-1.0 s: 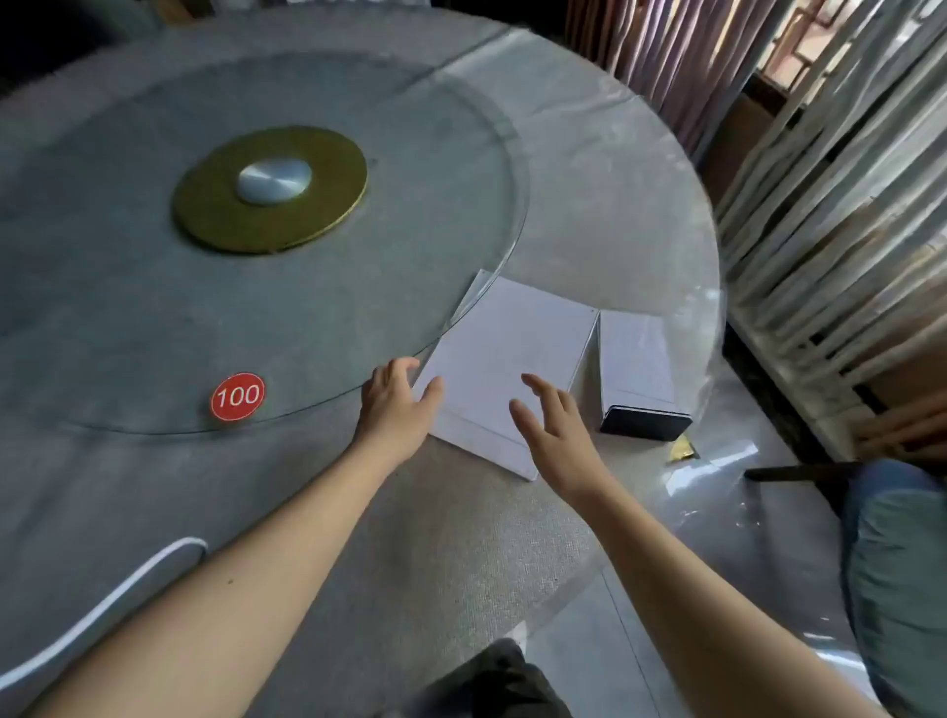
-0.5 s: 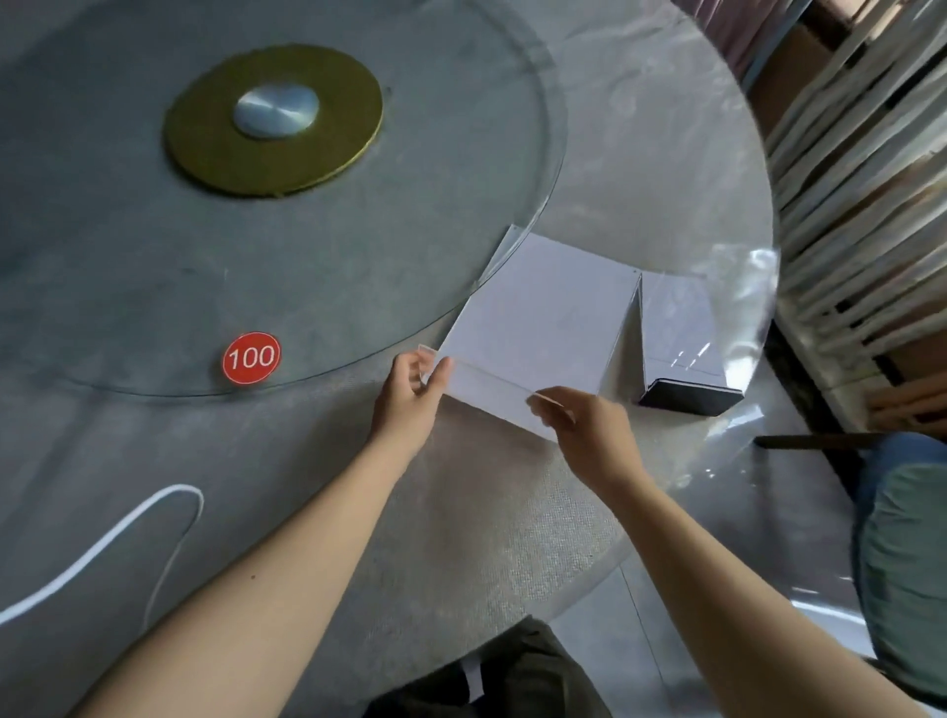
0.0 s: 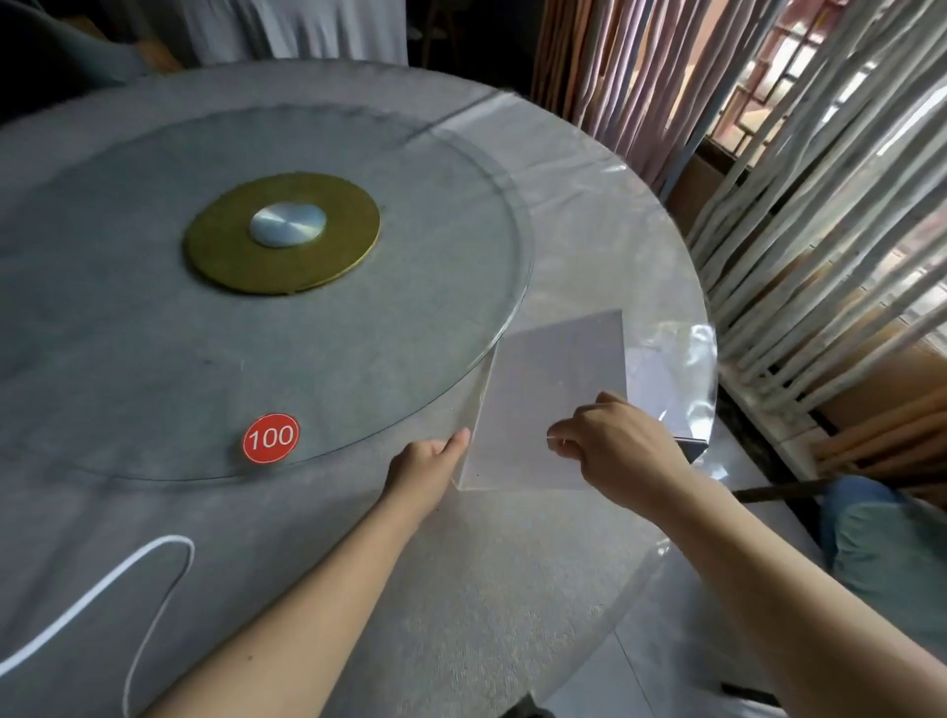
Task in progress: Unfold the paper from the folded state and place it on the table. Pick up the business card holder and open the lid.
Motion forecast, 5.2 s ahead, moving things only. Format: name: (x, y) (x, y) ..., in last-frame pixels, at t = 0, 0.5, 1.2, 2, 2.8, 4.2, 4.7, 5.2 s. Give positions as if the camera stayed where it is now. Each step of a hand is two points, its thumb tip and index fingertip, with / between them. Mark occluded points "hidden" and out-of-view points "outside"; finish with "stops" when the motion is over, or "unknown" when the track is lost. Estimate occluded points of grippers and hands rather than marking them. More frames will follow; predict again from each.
large acrylic stand with white paper: (550, 397) (566, 387) (496, 414) (397, 411) (130, 496) (175, 493) stops
small card holder with black base: (658, 397) (658, 397) (658, 397) (658, 397) (658, 397) (658, 397) (659, 401) (602, 424)
left hand: (471, 432)/(457, 459) (619, 383)/(566, 405) (490, 367)/(477, 394) (322, 458)/(323, 445) (75, 619)/(69, 631) (594, 453)/(591, 450) (655, 424)/(645, 437) (583, 440)/(592, 467)
right hand: (579, 442)/(569, 447) (499, 491)/(488, 469) (532, 544)/(521, 538) (462, 478)/(477, 474) (258, 511)/(271, 482) (688, 469)/(694, 441) (689, 455)/(694, 435) (621, 519)/(606, 503)

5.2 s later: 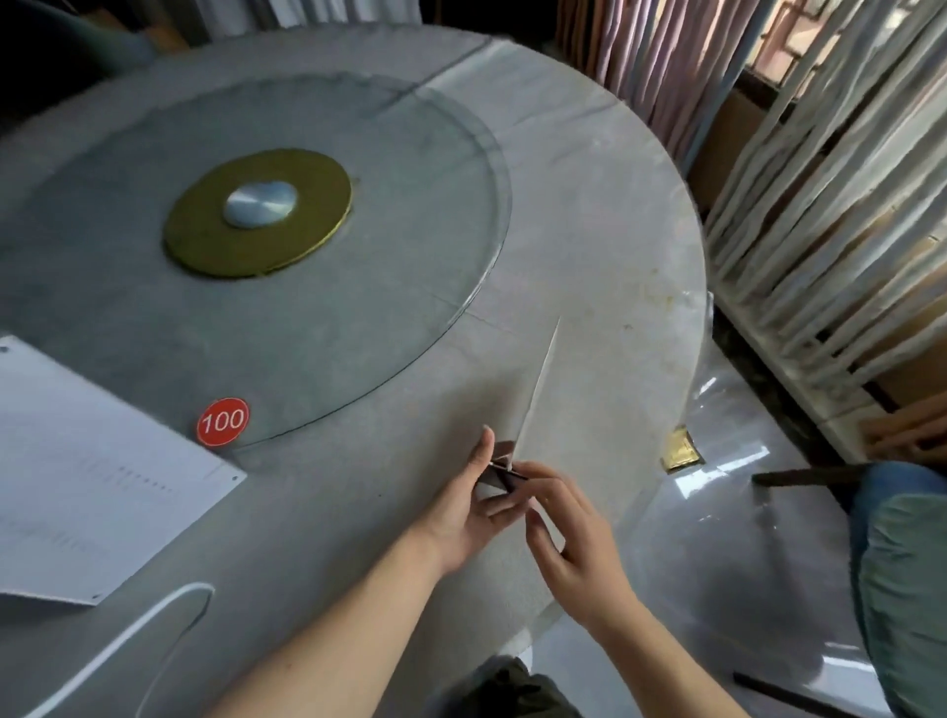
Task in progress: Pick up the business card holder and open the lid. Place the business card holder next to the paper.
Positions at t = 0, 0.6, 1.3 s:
small card holder with black base: (528, 412) (245, 512) outside
left hand: (497, 431)/(522, 457) (200, 624)/(262, 586) outside
right hand: (535, 517)/(515, 500) (293, 593)/(290, 560) outside

